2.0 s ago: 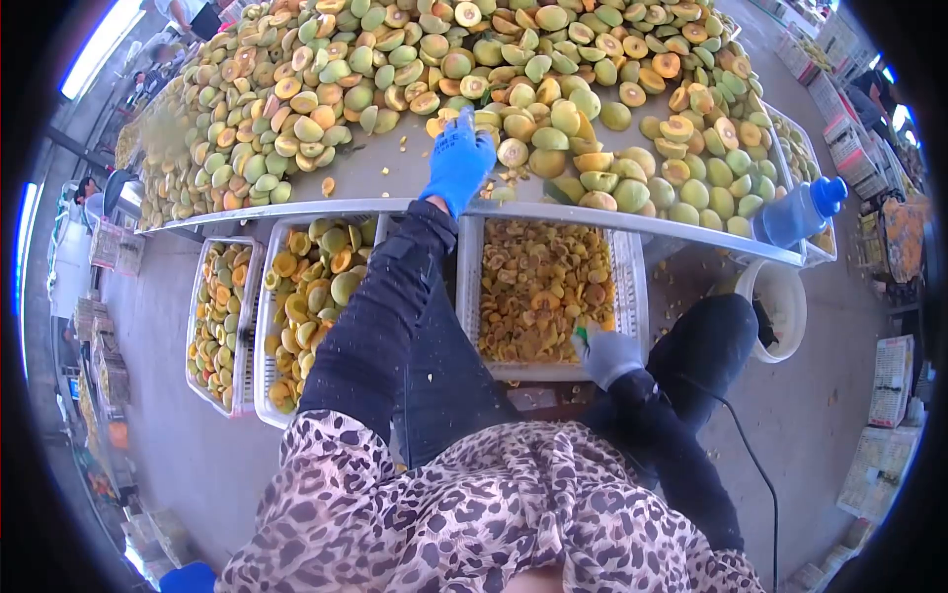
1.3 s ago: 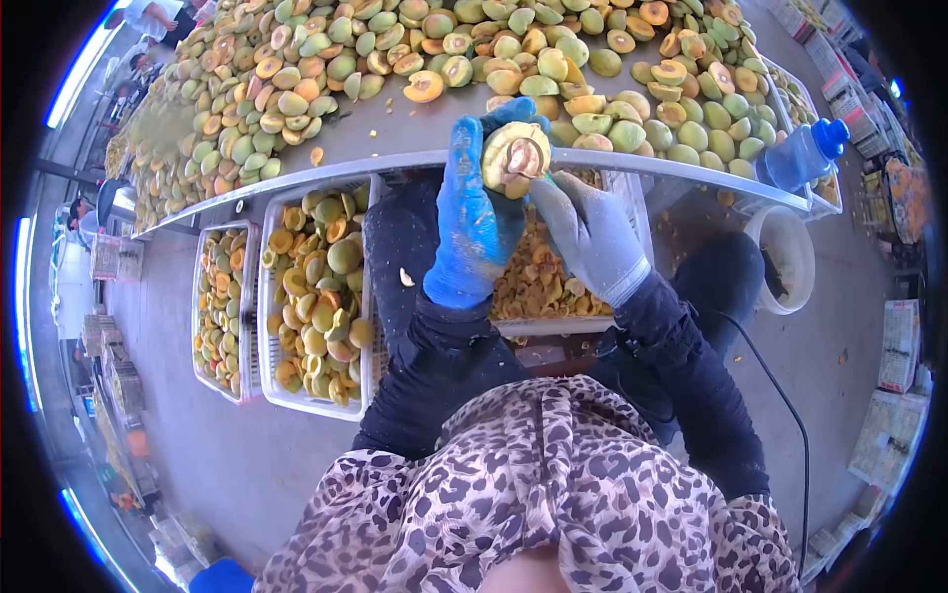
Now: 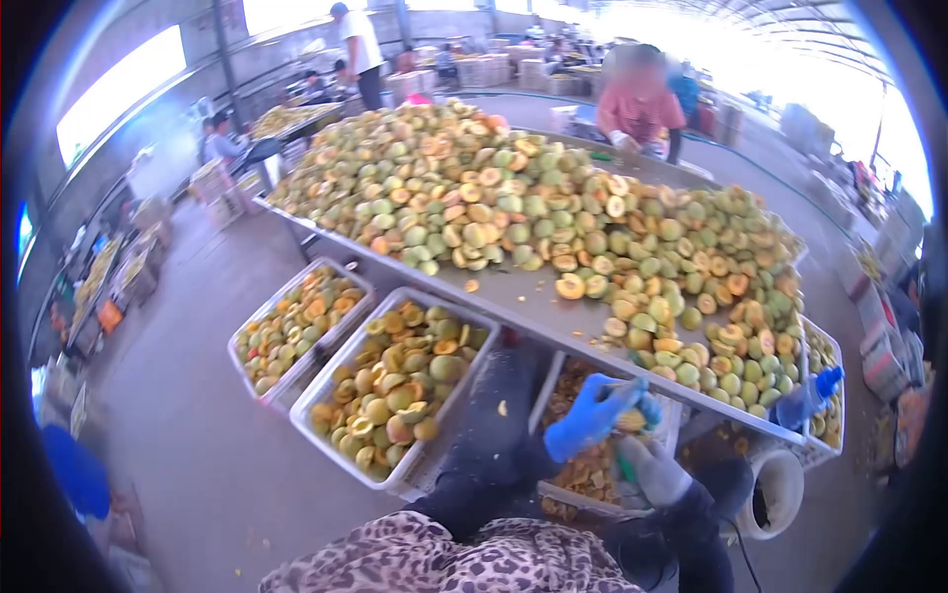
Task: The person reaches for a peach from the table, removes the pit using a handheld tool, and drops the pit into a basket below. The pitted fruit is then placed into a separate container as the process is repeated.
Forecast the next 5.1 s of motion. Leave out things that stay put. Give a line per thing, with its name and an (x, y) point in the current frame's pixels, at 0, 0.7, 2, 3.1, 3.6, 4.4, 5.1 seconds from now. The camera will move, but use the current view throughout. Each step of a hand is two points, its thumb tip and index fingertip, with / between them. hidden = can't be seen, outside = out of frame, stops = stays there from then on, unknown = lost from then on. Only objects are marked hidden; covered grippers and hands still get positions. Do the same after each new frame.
green-handled pitting tool: (625, 463) (652, 413) (610, 450) (635, 410) (622, 447) (633, 412) (703, 369)
pale yellow peach half: (631, 420) (602, 391) hidden hidden hidden hidden hidden
small yellow-green peach half: (614, 325) (614, 325) (623, 310) (633, 391) (618, 412) (607, 407) hidden
left hand: (637, 381)/(649, 407) (589, 358)/(610, 366) (625, 326)/(615, 300) (630, 360)/(643, 375) (627, 364)/(636, 407) (618, 407)/(617, 385) (499, 363)/(504, 348)
right hand: (627, 436)/(620, 472) (645, 411)/(650, 424) (604, 447)/(617, 454) (631, 411)/(622, 432) (622, 426)/(615, 459) (629, 416)/(642, 426) (696, 372)/(707, 362)

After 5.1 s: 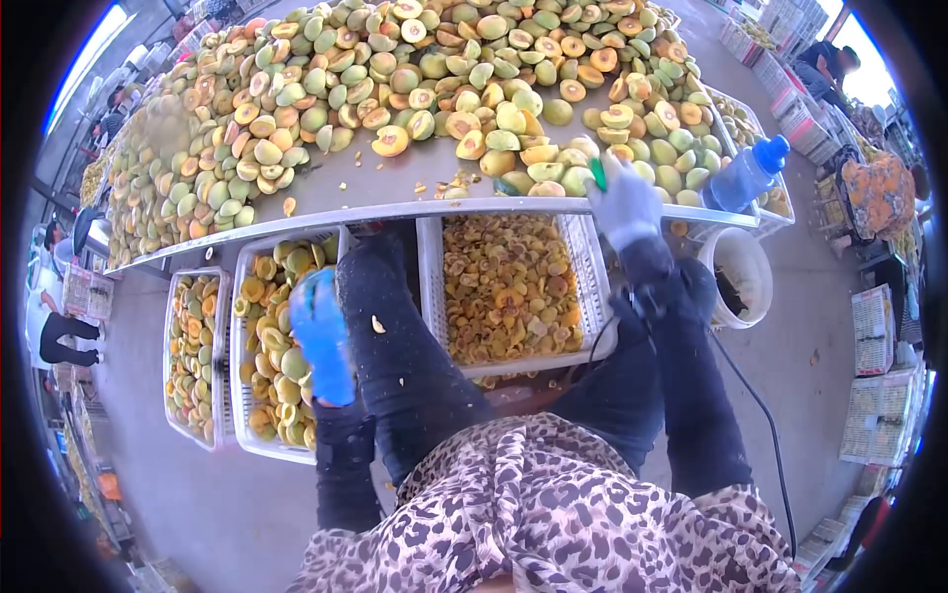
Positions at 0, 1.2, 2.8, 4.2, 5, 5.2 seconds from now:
green-handled pitting tool: (597, 172) (494, 281) (547, 258) (449, 239) (490, 317) (480, 325)
orange-fleshed peach half: hidden hidden hidden (425, 228) (467, 296) (465, 302)
left hand: (332, 290)/(328, 269) (448, 245)/(444, 211) (420, 243)/(452, 234) (388, 212)/(424, 200) (428, 249)/(480, 253) (427, 252)/(484, 263)
right hand: (589, 179)/(599, 162) (485, 294)/(499, 296) (535, 258)/(554, 268) (445, 239)/(454, 215) (479, 328)/(486, 341) (479, 331)/(497, 359)

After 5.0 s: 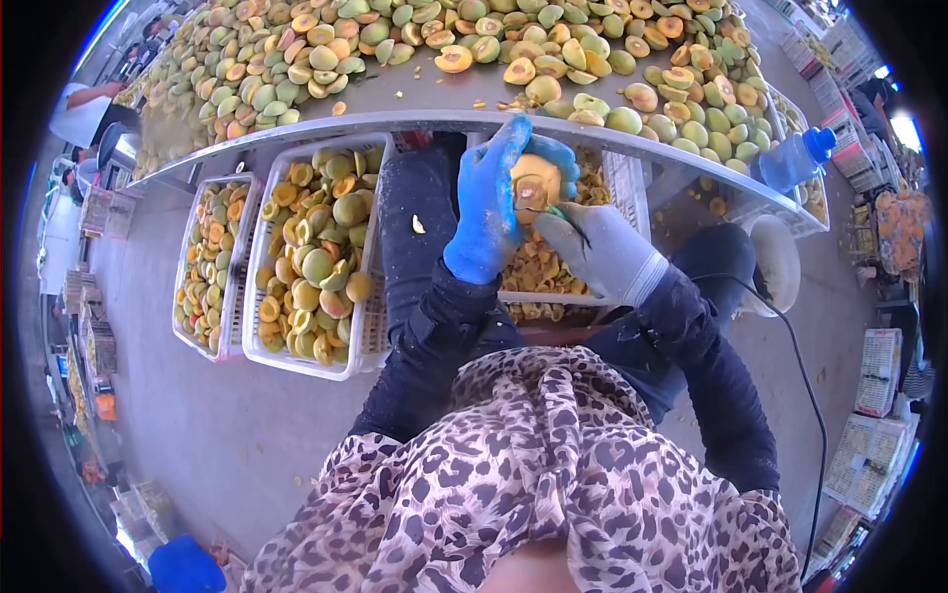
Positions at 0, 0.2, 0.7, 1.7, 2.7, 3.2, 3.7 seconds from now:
green-handled pitting tool: (551, 212) (541, 216) (569, 233) (625, 151) (534, 132) (536, 204) (524, 211)
large golden peach half: hidden hidden hidden hidden (485, 143) (499, 175) (500, 189)
left hand: (504, 126)/(551, 145) (503, 128)/(555, 154) (509, 139)/(555, 148) (314, 229)/(315, 237) (463, 138)/(493, 113) (474, 148)/(485, 123) (499, 167)/(488, 122)
right hand: (541, 216)/(540, 241) (542, 218)/(551, 258) (571, 210)/(576, 271) (612, 164)/(630, 157) (516, 153)/(524, 123) (523, 214)/(534, 215) (517, 219)/(524, 235)

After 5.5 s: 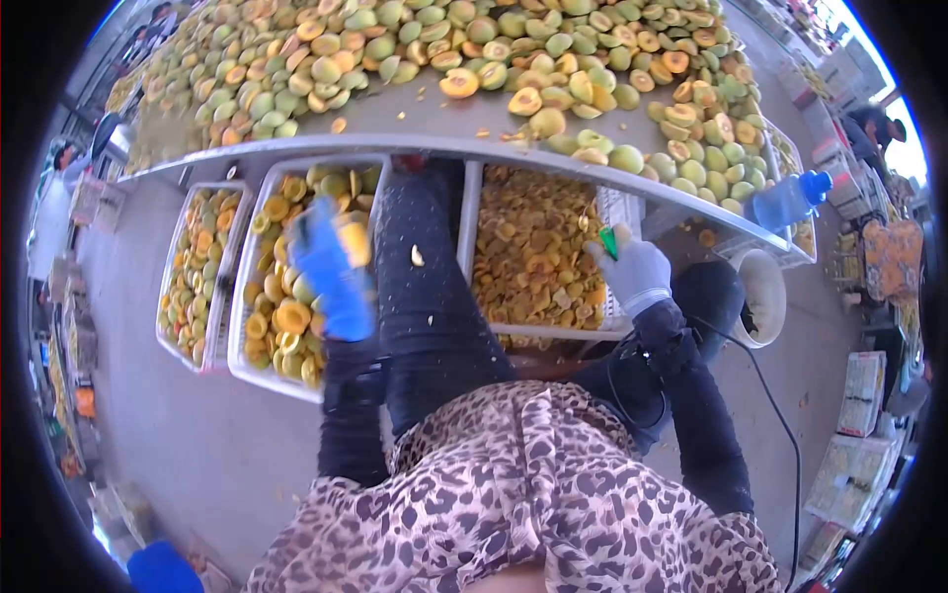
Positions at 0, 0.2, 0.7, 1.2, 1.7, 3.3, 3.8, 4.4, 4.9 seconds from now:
green-handled pitting tool: (609, 242) (635, 154) (618, 89) (560, 234) (557, 278) (576, 312) (573, 225) (642, 167) (596, 130)
green-skinned peach half: (595, 142) (595, 142) (595, 114) (526, 209) (524, 238) (552, 263) (521, 223) hidden hidden
orange blushed peach half: hidden hidden hidden (592, 159) (592, 159) (592, 159) (592, 159) (592, 159) (564, 127)
left hand: (327, 216)/(329, 218) (289, 283)/(271, 289) (362, 191)/(374, 172) (487, 165)/(535, 158) (493, 181)/(557, 188) (572, 220)/(583, 258) (503, 199)/(515, 185) (301, 253)/(289, 257) (395, 165)/(408, 155)
right hand: (599, 235)/(618, 235) (621, 160)/(636, 149) (598, 100)/(604, 101) (549, 238)/(565, 244) (551, 259)/(547, 293) (564, 291)/(568, 338) (566, 230)/(587, 233) (623, 176)/(640, 163) (571, 109)/(563, 125)

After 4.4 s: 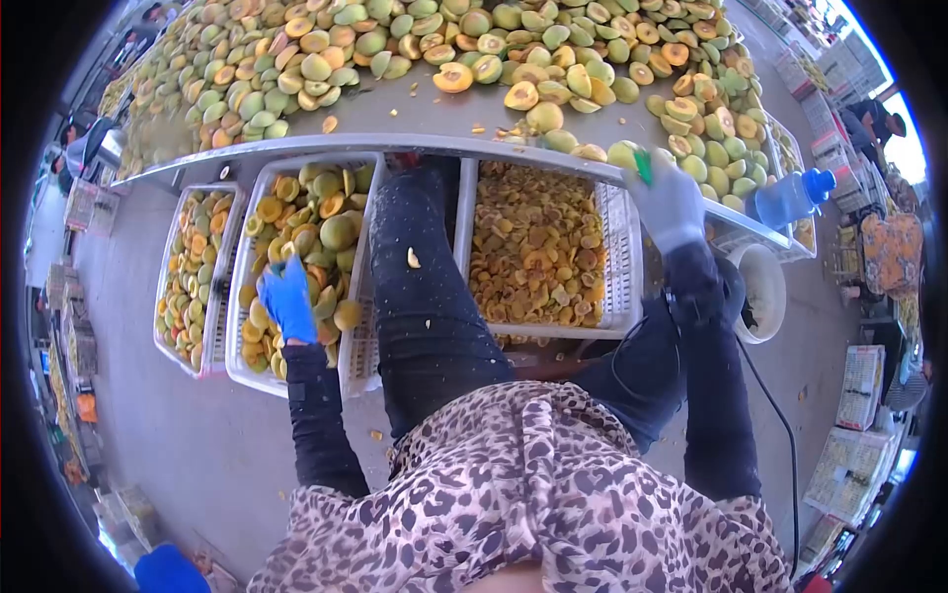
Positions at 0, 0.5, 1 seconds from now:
green-handled pitting tool: (643, 165) (597, 127) (560, 239)
orange blushed peach half: (590, 154) (563, 125) (532, 216)
left hand: (295, 257)/(283, 260) (386, 169)/(400, 156) (490, 191)/(541, 182)
right hand: (624, 175)/(641, 160) (570, 106)/(562, 123) (547, 253)/(568, 247)

